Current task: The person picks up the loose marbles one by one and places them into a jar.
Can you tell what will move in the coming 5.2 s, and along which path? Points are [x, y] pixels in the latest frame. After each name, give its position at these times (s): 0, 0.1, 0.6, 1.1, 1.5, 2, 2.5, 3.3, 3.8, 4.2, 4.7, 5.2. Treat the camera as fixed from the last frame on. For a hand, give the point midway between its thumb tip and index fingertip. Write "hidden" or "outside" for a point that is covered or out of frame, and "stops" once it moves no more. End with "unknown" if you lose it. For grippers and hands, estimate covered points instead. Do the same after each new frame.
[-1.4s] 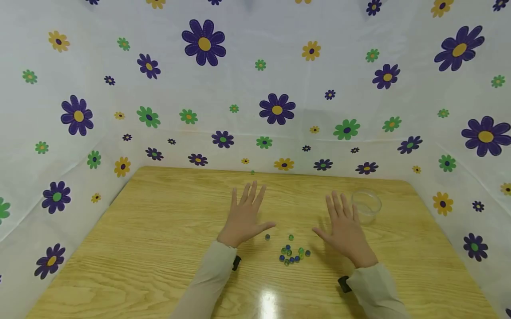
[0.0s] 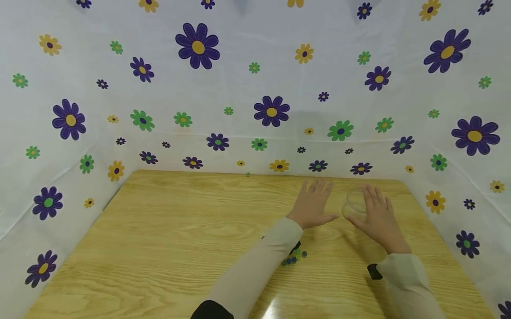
clear round plastic jar: [357, 205] [357, 205] [357, 205] [362, 204] [361, 205] [350, 206] [347, 207] [334, 206] [329, 206] [314, 203] [295, 203] [279, 205]
left hand: [322, 196] [324, 196] [333, 197] [341, 202] [338, 200] [327, 202] [326, 203] [314, 201] [309, 203] [295, 202] [278, 202] [264, 204]
right hand: [341, 198] [343, 197] [349, 199] [350, 201] [349, 203] [340, 206] [338, 207] [326, 206] [320, 208] [307, 205] [290, 205] [277, 206]

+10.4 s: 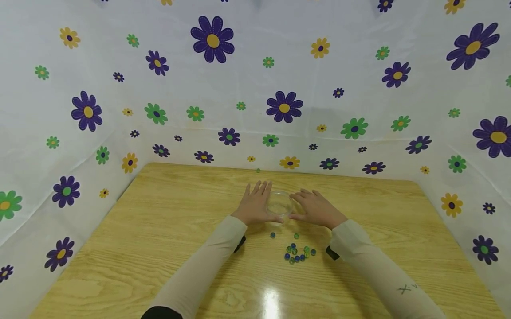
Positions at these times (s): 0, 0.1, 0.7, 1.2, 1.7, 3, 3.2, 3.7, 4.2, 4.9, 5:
right hand: [279, 203] [280, 203] [286, 203] [292, 205] [296, 216] [302, 241] [303, 244] [303, 247] stops

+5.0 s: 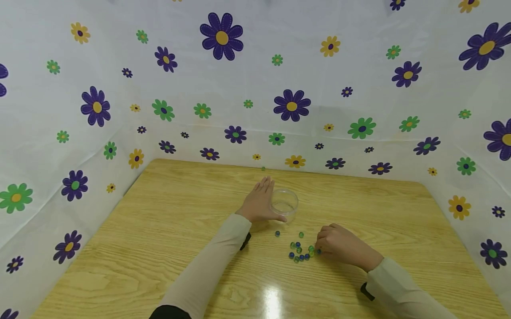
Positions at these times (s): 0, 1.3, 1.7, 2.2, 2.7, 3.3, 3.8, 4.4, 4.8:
blue glass marble: [319, 252] [323, 244] [325, 235] [316, 219] [308, 205] [299, 199] [292, 202] stops
right hand: [307, 248] [311, 241] [312, 232] [304, 217] [296, 204] [287, 199] [281, 199] [285, 196] [289, 198]

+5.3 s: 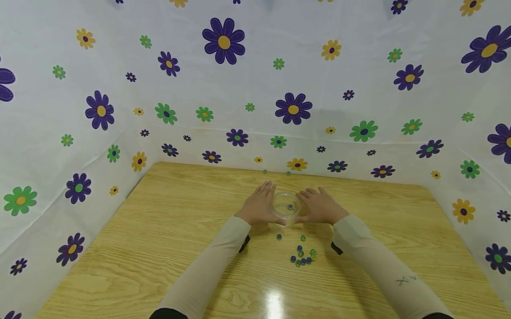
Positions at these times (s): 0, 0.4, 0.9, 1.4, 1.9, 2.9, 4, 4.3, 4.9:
clear round plastic jar: [286, 207] [283, 207] [269, 210] [257, 220] [254, 234] stops
blue glass marble: [291, 206] [291, 208] [280, 212] [268, 220] [266, 233] stops
right hand: [285, 204] [282, 205] [269, 207] [260, 216] [258, 228] [256, 226] [255, 223] [261, 222] [291, 225]

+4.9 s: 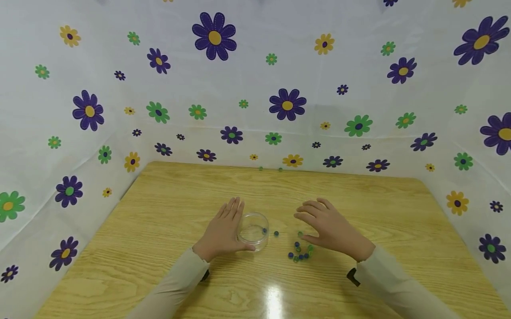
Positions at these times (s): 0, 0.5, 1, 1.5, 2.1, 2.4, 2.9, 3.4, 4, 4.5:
green glass marble: [300, 234] [300, 234] [300, 234] [300, 234] [301, 234] [301, 234] [301, 234] [301, 234] [309, 227] [314, 221]
right hand: [287, 223] [298, 228] [293, 227] [291, 230] [291, 229] [291, 228] [289, 230] [290, 230] [299, 221] [302, 221]

